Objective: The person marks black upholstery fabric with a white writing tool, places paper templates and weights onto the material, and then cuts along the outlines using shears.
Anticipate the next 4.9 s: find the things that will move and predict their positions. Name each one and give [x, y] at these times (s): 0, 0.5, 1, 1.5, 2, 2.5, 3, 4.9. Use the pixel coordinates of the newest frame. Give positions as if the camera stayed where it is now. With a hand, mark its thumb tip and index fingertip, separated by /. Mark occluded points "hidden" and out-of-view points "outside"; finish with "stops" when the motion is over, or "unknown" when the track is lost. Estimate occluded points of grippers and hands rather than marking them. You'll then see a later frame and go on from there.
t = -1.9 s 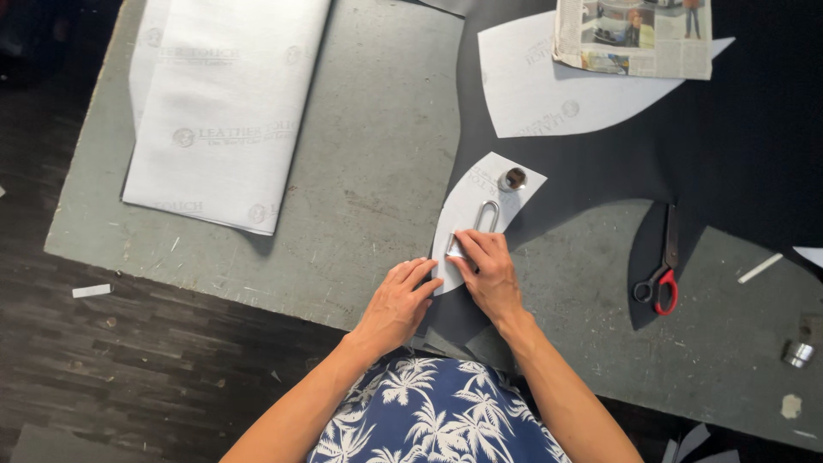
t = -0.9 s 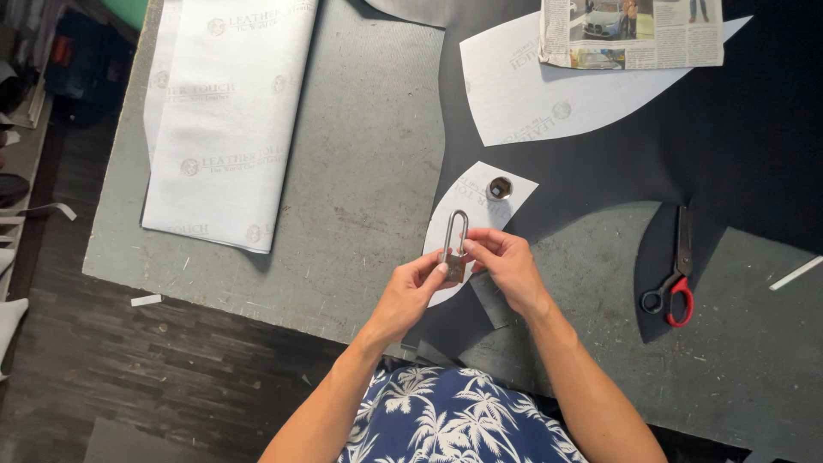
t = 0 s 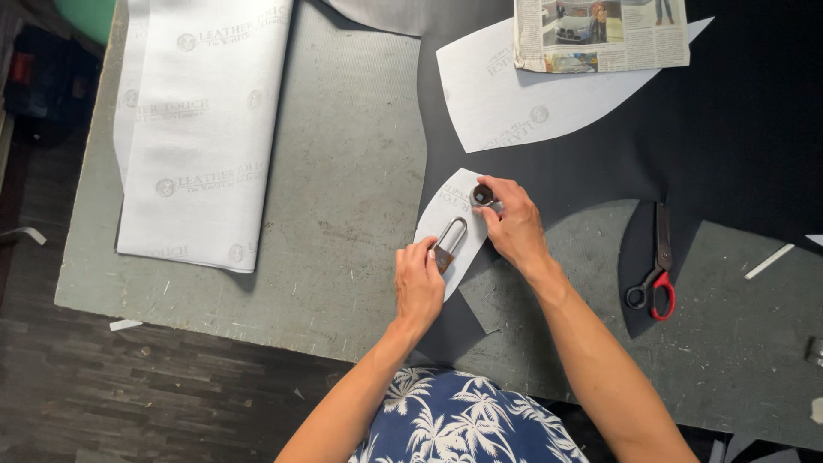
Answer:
silver long-shackle padlock: [445, 247] [451, 249] [447, 248] [390, 210] stops
red and black handled shears: [658, 269] [663, 273] [650, 277] [618, 313] [313, 406] [328, 341] [318, 341] [344, 356]
left hand: [433, 254]/[434, 239] [429, 255]/[431, 238] [440, 286]/[450, 256] [412, 299]/[442, 259] [394, 296]/[413, 285] [386, 300]/[409, 290] [383, 300]/[406, 291] [374, 300]/[400, 288]
right hand: [475, 205]/[477, 173] [658, 302]/[677, 293] [633, 317]/[654, 298] [601, 345]/[650, 321] [277, 432]/[278, 431] [280, 334]/[299, 336] [275, 329]/[288, 336] [302, 353]/[318, 362]

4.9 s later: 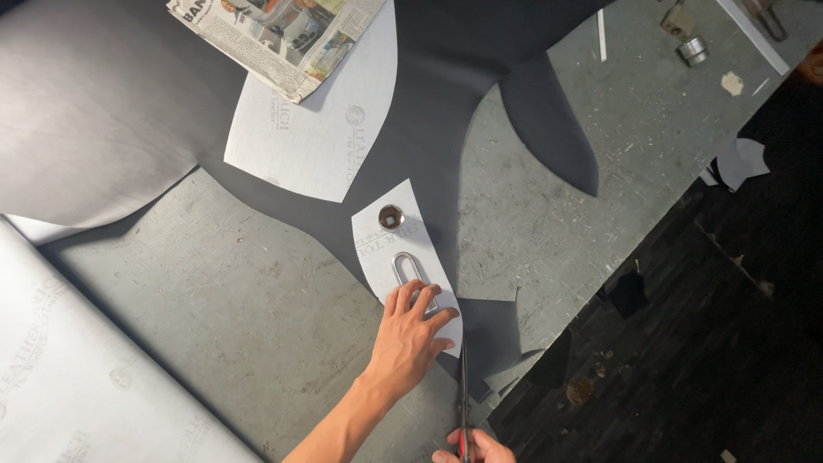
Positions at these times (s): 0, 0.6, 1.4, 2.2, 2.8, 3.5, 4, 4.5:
red and black handled shears: [464, 412] [475, 427] [485, 410] [487, 386] [483, 370] [478, 363] [474, 346] [475, 342]
left hand: [450, 348]/[455, 314] [453, 357]/[459, 323] [456, 357]/[455, 312] [453, 357]/[450, 309] [456, 337]/[446, 300] [413, 260]/[410, 229] [416, 249]/[413, 232] [418, 237]/[405, 205]
right hand: [439, 456]/[455, 442] outside/[461, 458] [465, 455]/[473, 441] [474, 434]/[481, 416] [469, 412]/[477, 396] [467, 405]/[476, 391] [462, 385]/[472, 374] [465, 386]/[475, 374]

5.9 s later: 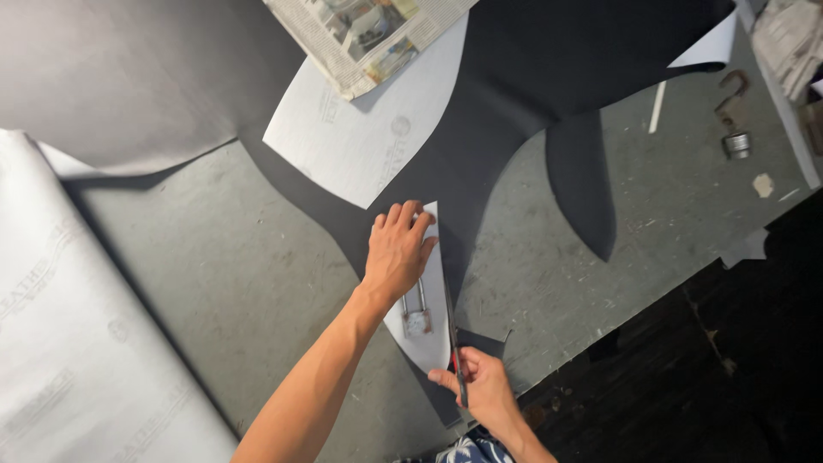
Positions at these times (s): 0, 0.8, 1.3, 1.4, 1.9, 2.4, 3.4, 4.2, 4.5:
red and black handled shears: [457, 350] [450, 322] [447, 308] [447, 306] [443, 295] [440, 288] [506, 244] [497, 178] [486, 180]
left hand: [434, 241]/[432, 223] [426, 241]/[431, 222] [425, 241]/[432, 222] [425, 240]/[432, 221] [426, 240]/[429, 216] [424, 240]/[429, 213] [430, 242]/[417, 208] [429, 233]/[398, 218] [430, 232]/[401, 218]
right hand: [431, 374]/[439, 365] [427, 356]/[436, 346] [425, 341]/[433, 336] [424, 340]/[432, 334] [420, 327]/[430, 324] [418, 318]/[428, 318] [524, 269]/[518, 273] [533, 194]/[526, 182] [524, 199]/[516, 185]

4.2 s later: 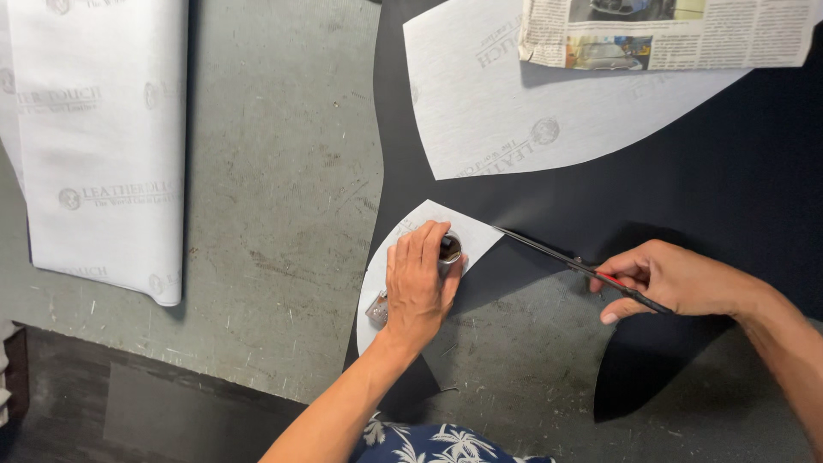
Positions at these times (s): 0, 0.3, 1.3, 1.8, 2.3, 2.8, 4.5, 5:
silver long-shackle padlock: [378, 309] [378, 309] [378, 309] [378, 309] [378, 309] [378, 309] [378, 309] [421, 312]
red and black handled shears: [581, 268] [569, 260] [527, 244] [517, 245] [527, 361] [534, 401] [417, 421] [407, 421]
angular black fabric offcut: [418, 390] [418, 390] [418, 390] [418, 390] [418, 390] [412, 360] [484, 442] [484, 442]
left hand: [461, 260]/[445, 223] [463, 260]/[448, 226] [472, 267]/[451, 240] [468, 271]/[447, 243] [456, 277]/[454, 237] [428, 375]/[446, 354] [364, 374]/[376, 359] [416, 347]/[422, 296]
right hand: [596, 322]/[604, 299] [583, 318]/[591, 292] [538, 307]/[553, 274] [533, 308]/[546, 273] [516, 426]/[533, 401] [505, 448]/[517, 425] outside/[413, 459] unknown

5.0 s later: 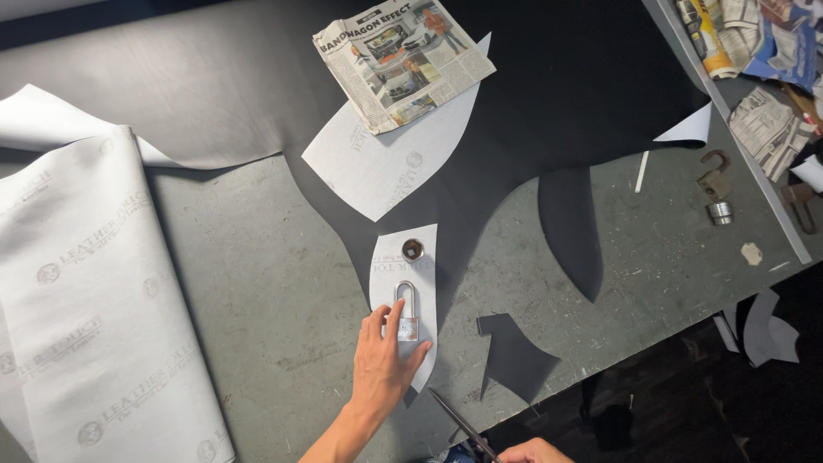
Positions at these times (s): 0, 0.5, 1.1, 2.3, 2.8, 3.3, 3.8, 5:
silver long-shackle padlock: [406, 315] [421, 329] stops
red and black handled shears: [475, 447] [467, 453] [469, 433] [461, 440] [451, 437] [434, 425] [429, 420] [416, 389]
left hand: [424, 349]/[399, 303] [391, 356]/[409, 315] [406, 393]/[410, 370] [409, 407]/[405, 373] [408, 408]/[400, 358] [408, 408]/[374, 338] [406, 414]/[369, 336] [396, 416]/[367, 335]

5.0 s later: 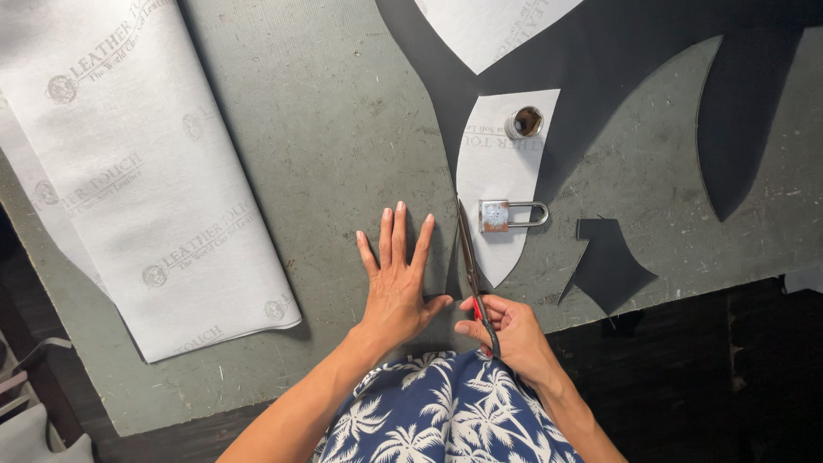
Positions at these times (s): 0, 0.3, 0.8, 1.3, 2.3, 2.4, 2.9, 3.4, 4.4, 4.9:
red and black handled shears: [473, 280] [471, 278] [461, 282] [449, 282] [460, 283] [472, 280] [495, 270] [477, 270] [452, 251] [445, 226]
left hand: [449, 304]/[429, 218] [446, 303]/[427, 218] [437, 303]/[421, 218] stops
right hand: [459, 330]/[463, 316] [456, 325]/[461, 312] [442, 323]/[444, 312] [424, 311]/[425, 314] [444, 319]/[446, 321] [459, 321]/[463, 320] [493, 318]/[497, 309] [466, 317]/[470, 310] [426, 284]/[433, 285] [419, 255]/[424, 258]

